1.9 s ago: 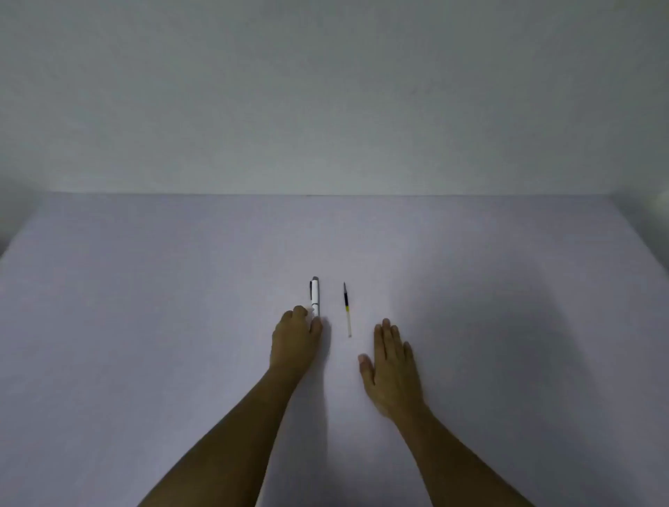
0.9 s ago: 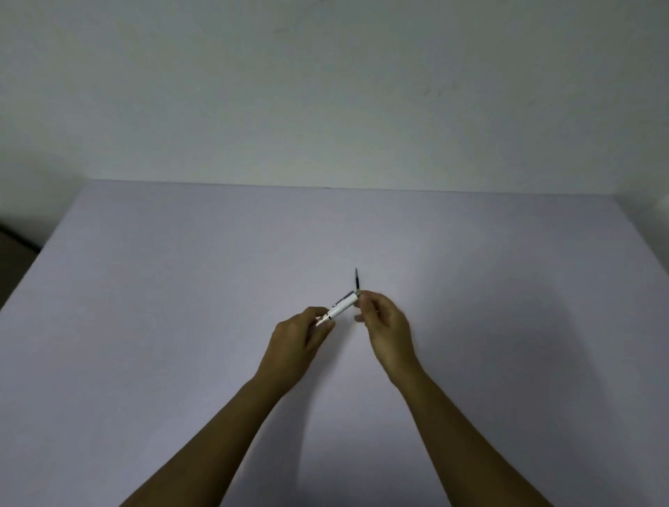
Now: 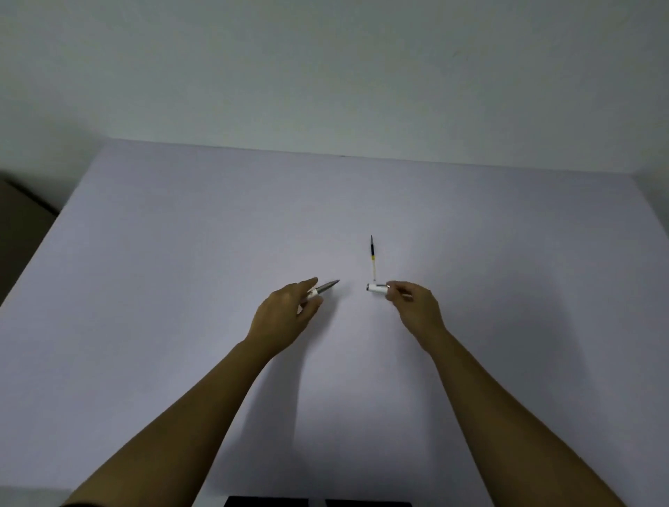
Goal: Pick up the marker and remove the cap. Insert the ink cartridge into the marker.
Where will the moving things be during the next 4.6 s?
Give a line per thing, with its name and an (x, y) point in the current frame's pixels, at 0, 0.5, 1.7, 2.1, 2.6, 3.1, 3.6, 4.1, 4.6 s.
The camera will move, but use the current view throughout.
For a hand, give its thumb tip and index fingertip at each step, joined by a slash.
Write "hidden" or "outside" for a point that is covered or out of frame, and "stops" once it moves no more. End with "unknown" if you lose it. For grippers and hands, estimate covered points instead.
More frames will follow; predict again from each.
white pen barrel: (310, 294) (321, 294) (368, 293) (371, 296) (371, 290) (374, 291) (372, 278) (371, 269) (370, 267)
white pen cap with clip: (379, 287) (370, 316) stops
metallic pen grip section: (328, 285) (335, 279) (400, 291) (408, 294) (410, 289) (406, 291) (414, 278) (412, 267) (413, 261)
left hand: (319, 294)/(317, 276) (323, 295)/(321, 310) (363, 294)/(356, 302) (367, 297)/(363, 300) (365, 294)/(361, 297) (367, 294)/(366, 295) (366, 279)/(362, 287) (365, 273)/(365, 273) (360, 271)/(365, 272)
right hand: (390, 292)/(386, 289) (381, 315)/(386, 311) (396, 298)/(392, 288) (395, 297)/(388, 283) (393, 293)/(389, 285) (399, 289)/(395, 289) (396, 283)/(398, 263) (396, 272)/(399, 264) (404, 264)/(408, 250)

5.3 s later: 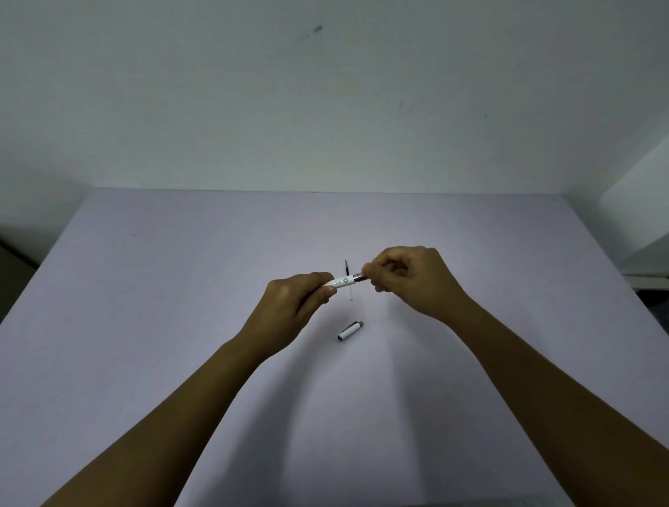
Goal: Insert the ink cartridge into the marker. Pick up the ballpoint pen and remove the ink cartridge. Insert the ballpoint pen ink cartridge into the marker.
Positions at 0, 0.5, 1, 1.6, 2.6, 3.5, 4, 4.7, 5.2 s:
white pen barrel: (338, 282) (337, 285) (320, 283) (313, 285) (327, 288) (318, 268) (312, 264) (319, 255) (316, 250)
metallic pen grip section: (362, 277) (367, 264) (395, 244) (355, 342) (355, 333) stops
white ink cartridge with black tip: hidden hidden (337, 264) (327, 267) (371, 238) (358, 281) stops
black and yellow ink cartridge: (348, 272) (348, 272) (348, 272) (348, 272) (348, 272) (349, 280) (335, 271) (365, 227) (330, 240)
left hand: (329, 287)/(334, 286) (336, 292)/(336, 288) (320, 290)/(316, 286) (312, 296)/(308, 293) (327, 294)/(317, 300) (321, 274)/(311, 283) (314, 273)/(305, 279) (317, 260)/(321, 257) (312, 256)/(317, 251)
right hand: (361, 269)/(366, 269) (362, 268)/(369, 254) (400, 241)/(399, 231) (355, 332)/(365, 336) (380, 222)/(379, 218) (343, 264)/(351, 263) (339, 267)/(340, 264) (374, 221)/(374, 216) (337, 231)/(333, 232)

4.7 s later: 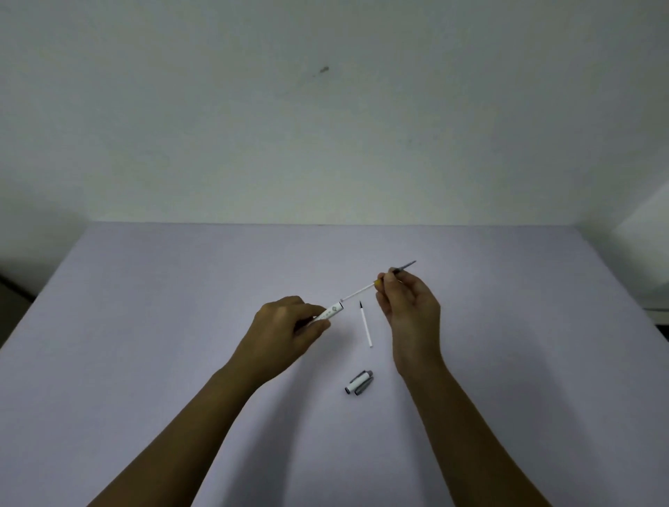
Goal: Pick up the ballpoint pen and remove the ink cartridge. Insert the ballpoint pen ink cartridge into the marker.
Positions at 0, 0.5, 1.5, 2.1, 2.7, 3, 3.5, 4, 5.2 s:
white pen barrel: (328, 313) (324, 309) (305, 330) (319, 337) (322, 340) (323, 335) (328, 341) (338, 341) (340, 342)
metallic pen grip section: (364, 386) (364, 386) (366, 387) (373, 390) (392, 306) (384, 310) (375, 321) (370, 332) (365, 335)
black and yellow ink cartridge: (378, 283) (340, 299) (320, 315) (335, 323) (341, 329) (342, 325) (347, 332) hidden hidden
left hand: (326, 319)/(329, 314) (321, 317)/(326, 310) (302, 339)/(304, 332) (317, 346)/(318, 340) (320, 347)/(325, 341) (320, 343)/(325, 336) (324, 348)/(329, 342) (331, 346)/(336, 340) (334, 343)/(334, 347)
right hand: (388, 276)/(389, 271) (348, 289)/(344, 291) (359, 390)/(374, 376) (363, 395)/(376, 382) (401, 304)/(404, 292) (392, 306)/(397, 292) (380, 316)/(384, 299) (369, 332)/(370, 314) (371, 324)/(369, 322)

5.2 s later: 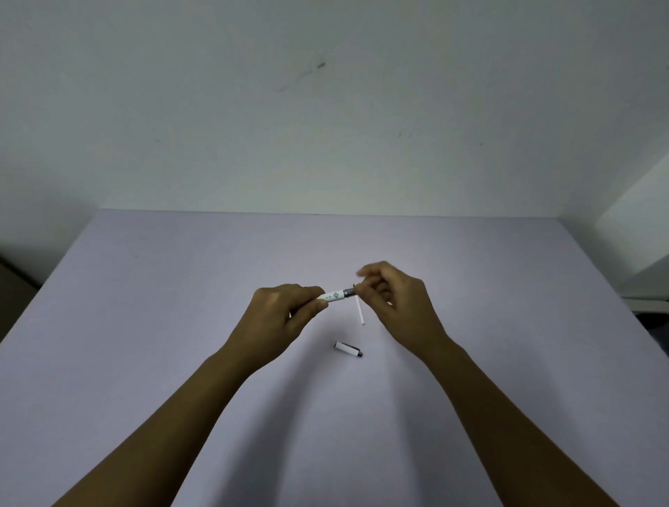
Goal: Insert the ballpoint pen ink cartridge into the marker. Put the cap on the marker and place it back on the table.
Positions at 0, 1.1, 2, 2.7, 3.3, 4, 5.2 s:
white pen barrel: (330, 297) (329, 297) (326, 302) (330, 301) (327, 305) (291, 298) (281, 294)
white pen cap with clip: (348, 349) (348, 349) (348, 349) (348, 349) (348, 349) (347, 348) (327, 283)
metallic pen grip section: (352, 292) (358, 294) (355, 298) (353, 298) (349, 303) (318, 288) (306, 288)
left hand: (325, 297)/(325, 303) (324, 298)/(325, 301) (320, 303)/(316, 311) (323, 302)/(320, 308) (322, 309)/(320, 311) (285, 303)/(288, 300) (275, 295)/(282, 294)
right hand: (358, 284)/(356, 283) (351, 294)/(353, 293) (348, 300)/(349, 298) (352, 298)/(354, 294) (347, 301)/(349, 304) (357, 339)/(361, 337) (337, 280)/(324, 273)

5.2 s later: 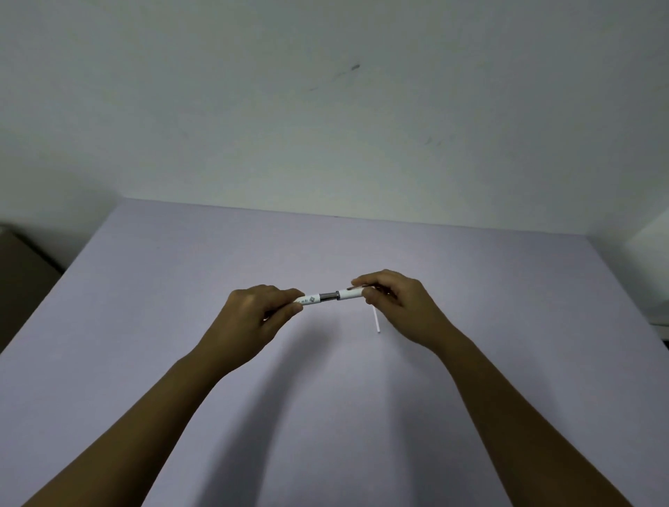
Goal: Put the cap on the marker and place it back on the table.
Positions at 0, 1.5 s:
white pen barrel: (305, 300) (348, 310)
left hand: (299, 301)/(306, 300) (349, 313)/(344, 320)
right hand: (362, 289)/(350, 281) (385, 337)/(395, 317)

